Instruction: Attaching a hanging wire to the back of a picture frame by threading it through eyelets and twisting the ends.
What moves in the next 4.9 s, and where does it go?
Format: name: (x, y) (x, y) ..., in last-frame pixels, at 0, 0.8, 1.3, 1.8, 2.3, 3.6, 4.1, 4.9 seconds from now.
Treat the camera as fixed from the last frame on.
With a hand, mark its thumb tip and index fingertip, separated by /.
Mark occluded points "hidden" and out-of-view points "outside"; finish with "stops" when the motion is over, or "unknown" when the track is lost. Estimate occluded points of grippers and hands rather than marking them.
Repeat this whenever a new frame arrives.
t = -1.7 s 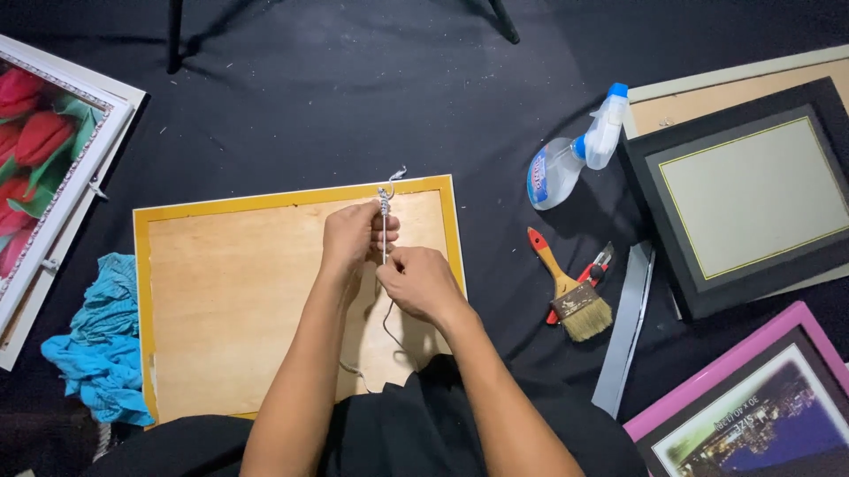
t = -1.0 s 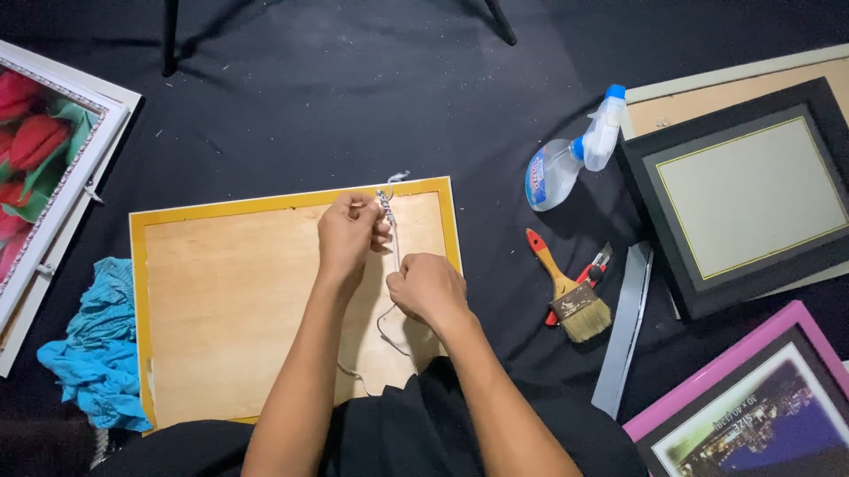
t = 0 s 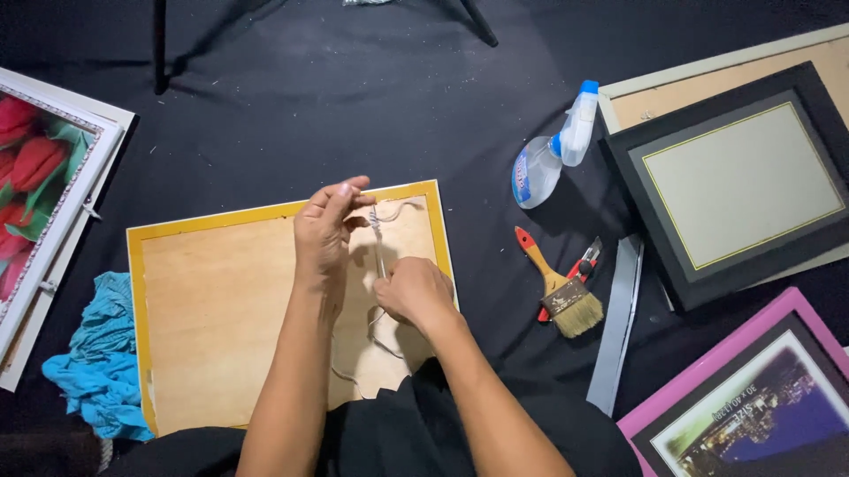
white hanging cord: (381, 262) (375, 254) (381, 251) (373, 255) (376, 255) (385, 245) (384, 252) (378, 252)
left hand: (346, 187)/(356, 192) (369, 211)/(376, 214) (372, 204)/(378, 214) (362, 207)/(372, 209) (367, 215)/(362, 223) (375, 220)/(378, 218) (355, 200)/(357, 197) (362, 207)/(368, 215)

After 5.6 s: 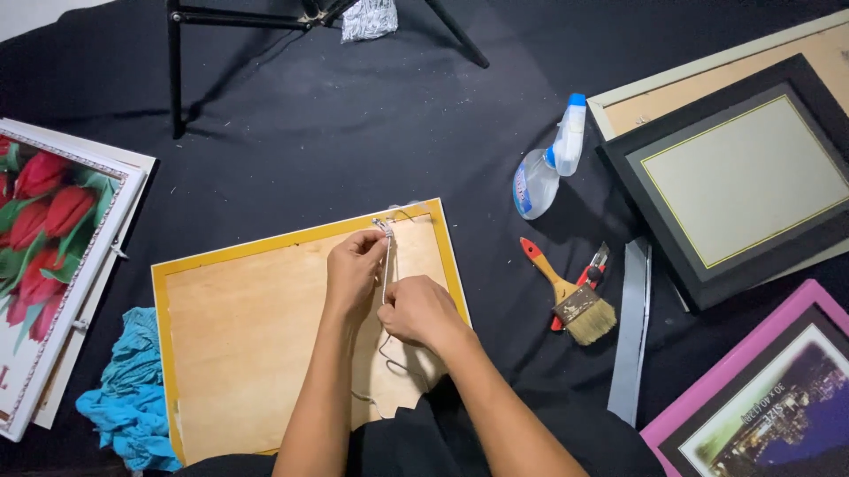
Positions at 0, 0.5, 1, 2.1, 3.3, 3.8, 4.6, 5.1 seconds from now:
white hanging cord: (386, 276) (379, 280) (378, 280) (378, 296) (372, 294) (376, 295) (380, 278) (370, 297)
left hand: (387, 241)/(388, 237) (380, 233)/(386, 235) (378, 232)/(376, 236) (370, 238)/(360, 233) (375, 240)/(371, 238) (374, 237)/(369, 241) (348, 218)/(347, 216) (373, 236)/(377, 237)
right hand: (393, 310)/(394, 320) (388, 313)/(389, 324) (389, 316)/(389, 328) (391, 314)/(390, 324) (383, 323)/(382, 332) (387, 320)/(387, 328) (384, 321)/(385, 327) (377, 329)/(380, 340)

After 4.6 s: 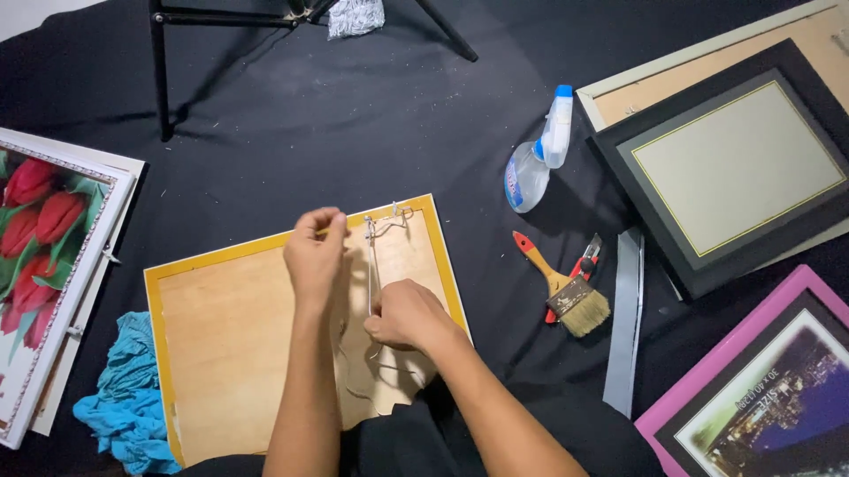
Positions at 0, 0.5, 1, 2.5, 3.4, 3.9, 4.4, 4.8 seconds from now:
white hanging cord: (375, 278) (366, 297) (368, 301) (368, 299) (366, 297) (366, 285) (354, 293) (357, 311)
left hand: (341, 218)/(340, 216) (367, 235)/(372, 236) (365, 232)/(366, 230) (356, 234)/(359, 229) (356, 230)/(359, 230) (356, 209)/(377, 229) (366, 230)/(362, 245) (368, 228)/(368, 224)
right hand: (380, 321)/(382, 327) (373, 329)/(377, 340) (379, 326)/(383, 333) (381, 325)/(385, 331) (383, 327)/(384, 333) (372, 338)/(382, 351) (346, 354)/(367, 362) (363, 350)/(382, 357)

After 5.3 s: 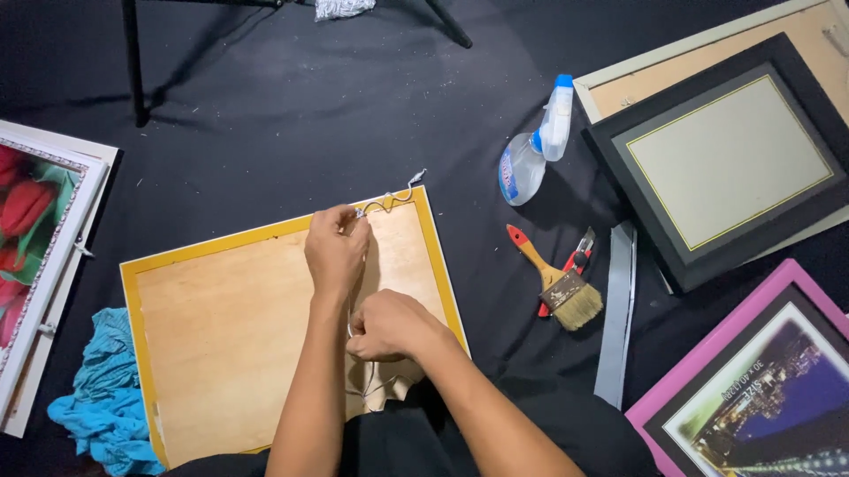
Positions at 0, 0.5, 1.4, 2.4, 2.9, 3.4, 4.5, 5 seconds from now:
white hanging cord: (350, 313) (366, 271) (374, 349) (414, 451) outside outside (496, 293) (496, 293)
yellow-edged picture frame: (297, 335) (297, 335) (297, 335) (297, 335) (297, 335) (297, 335) (330, 308) (327, 288)
plywood backing board: (297, 338) (297, 338) (297, 338) (297, 338) (297, 338) (297, 338) (344, 297) (346, 269)
left hand: (362, 226)/(357, 217) (340, 229)/(347, 228) (339, 427)/(325, 387) (492, 397)/(493, 375) (477, 412)/(459, 382) (228, 368)/(221, 373) (185, 347)/(184, 342) (202, 331)/(200, 329)
right hand: (359, 344)/(375, 350) (371, 331)/(381, 335) (359, 366)/(381, 362) outside unknown

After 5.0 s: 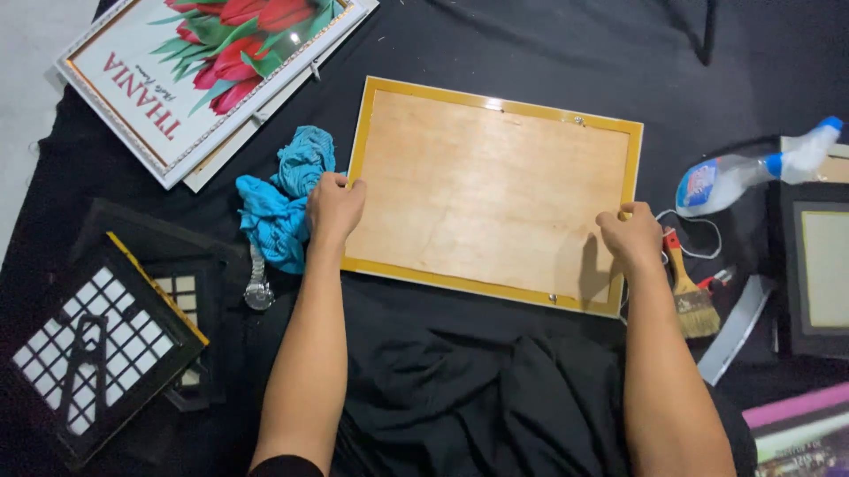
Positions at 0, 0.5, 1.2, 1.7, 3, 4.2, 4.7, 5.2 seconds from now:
yellow-edged picture frame: (494, 193) (481, 186) (490, 172) stops
plywood backing board: (494, 193) (482, 185) (493, 180) (494, 178) (492, 159) stops
left hand: (360, 183)/(346, 184) (369, 204)/(346, 202) (483, 265)/(507, 213) (504, 254)/(526, 239) (502, 241)/(514, 231) (467, 218)/(478, 198) (478, 237)/(455, 190) (329, 164)/(344, 172)
right hand: (606, 218)/(628, 209) (607, 226)/(619, 215) (588, 237)/(600, 222) (582, 230)/(586, 216) (518, 246)/(524, 219) (523, 232)/(518, 209) (543, 233)/(536, 202) (555, 229)/(541, 198)

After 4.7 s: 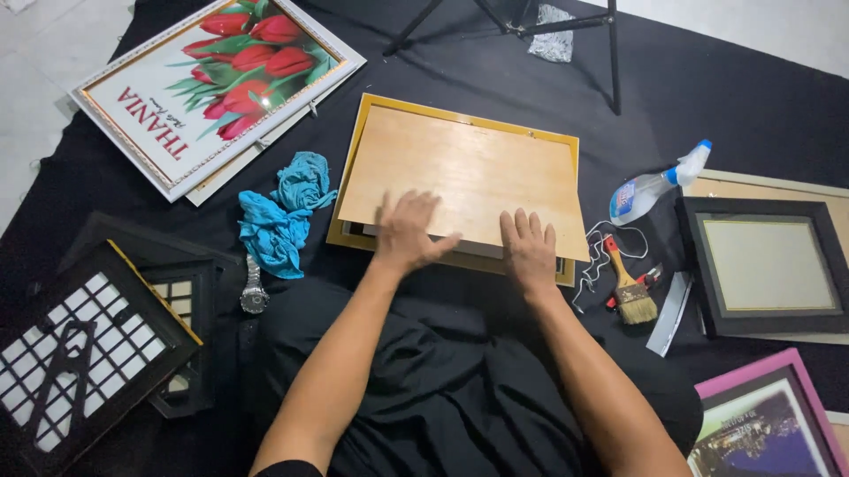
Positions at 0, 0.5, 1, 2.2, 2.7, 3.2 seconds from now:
plywood backing board: (466, 178) (467, 176) (472, 169) (351, 121) (302, 118) (264, 113)
printed paper insert: (458, 246) (458, 246) (458, 246) (458, 246) (479, 169) (497, 174)
left hand: (460, 237)/(438, 199) (328, 179)/(338, 190) (351, 174)/(362, 167) (289, 202)/(273, 180) (254, 206)/(231, 182) (269, 204)/(241, 195)
right hand: (510, 240)/(503, 213) (520, 233)/(507, 208) (529, 219)/(513, 199) (513, 244)/(559, 234) (518, 246)/(554, 238) (545, 233)/(553, 231)

